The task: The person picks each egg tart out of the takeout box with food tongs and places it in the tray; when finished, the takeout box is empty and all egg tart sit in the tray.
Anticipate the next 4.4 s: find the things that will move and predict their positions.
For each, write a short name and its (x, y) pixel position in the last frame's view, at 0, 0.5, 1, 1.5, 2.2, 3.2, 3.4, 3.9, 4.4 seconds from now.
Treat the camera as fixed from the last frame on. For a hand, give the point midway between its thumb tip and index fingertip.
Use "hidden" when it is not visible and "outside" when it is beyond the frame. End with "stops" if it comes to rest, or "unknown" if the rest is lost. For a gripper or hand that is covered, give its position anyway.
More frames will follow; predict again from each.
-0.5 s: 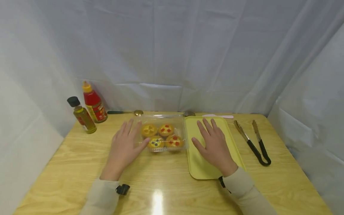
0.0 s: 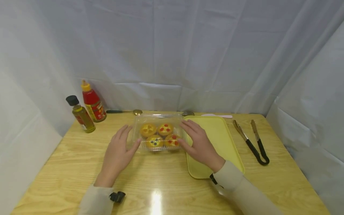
clear plastic hinged takeout box: (159, 130) (159, 130) (159, 130) (158, 130) (160, 130) (160, 127) (160, 125) (159, 123) (158, 120)
left hand: (133, 132) (126, 134) (124, 138) (125, 140) (127, 139) stops
right hand: (174, 130) (157, 134) (143, 138) (135, 141) (134, 142) (135, 134) (137, 128) (148, 115) (162, 104)

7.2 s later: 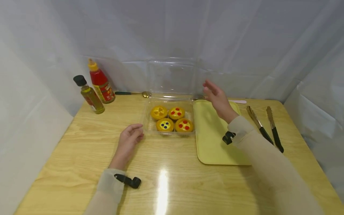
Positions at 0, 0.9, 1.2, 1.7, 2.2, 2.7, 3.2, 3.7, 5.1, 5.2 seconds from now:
metal food tongs with black handles: (268, 130) (268, 130) (268, 130) (268, 130) (268, 129) (267, 130) (269, 129) (269, 127) (244, 118) (241, 118)
right hand: (200, 85) (231, 100) (241, 108) (254, 117) (258, 121) (258, 123) (259, 123) (260, 121) (236, 115) (233, 114)

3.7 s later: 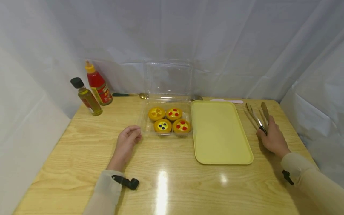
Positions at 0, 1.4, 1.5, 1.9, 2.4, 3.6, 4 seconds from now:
metal food tongs with black handles: (265, 126) (240, 117) (237, 117) (227, 114) (214, 113) (179, 119) (177, 119)
right hand: (256, 121) (233, 114) (230, 114) (221, 113) (208, 111) (172, 119) (170, 118)

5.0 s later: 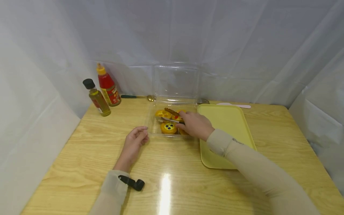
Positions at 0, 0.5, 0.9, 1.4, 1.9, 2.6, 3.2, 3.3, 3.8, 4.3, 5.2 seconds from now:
metal food tongs with black handles: (181, 120) (182, 118) (187, 117) (195, 116) (207, 115) (223, 116) (225, 118) stops
egg tart with yellow fruit topping: (163, 115) (164, 112) (167, 109) (174, 106) (186, 104) (203, 103) (209, 106) (209, 106) (208, 109) stops
right hand: (173, 120) (175, 118) (179, 117) (185, 115) (197, 116) (213, 116) (216, 117) (216, 117) (217, 119) (218, 121) (217, 117)

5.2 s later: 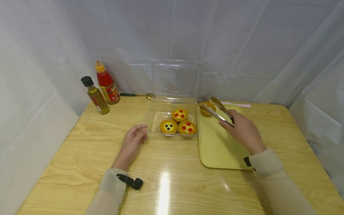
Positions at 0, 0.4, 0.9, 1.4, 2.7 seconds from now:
metal food tongs with black handles: (226, 118) (219, 118) (208, 121) (203, 120) (198, 120)
right hand: (217, 117) (209, 118) (199, 120) (194, 120) (189, 121)

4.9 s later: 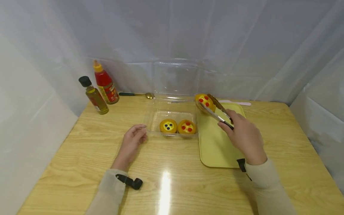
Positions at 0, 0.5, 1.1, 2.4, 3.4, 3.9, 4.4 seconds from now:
metal food tongs with black handles: (226, 118) (236, 117) (242, 120) (246, 121) (232, 118) (222, 119) (210, 120)
egg tart with red berry topping: (204, 102) (217, 101) (226, 105) (228, 110) stops
right hand: (215, 118) (226, 116) (233, 118) (235, 120) (222, 116) (212, 118) (199, 121)

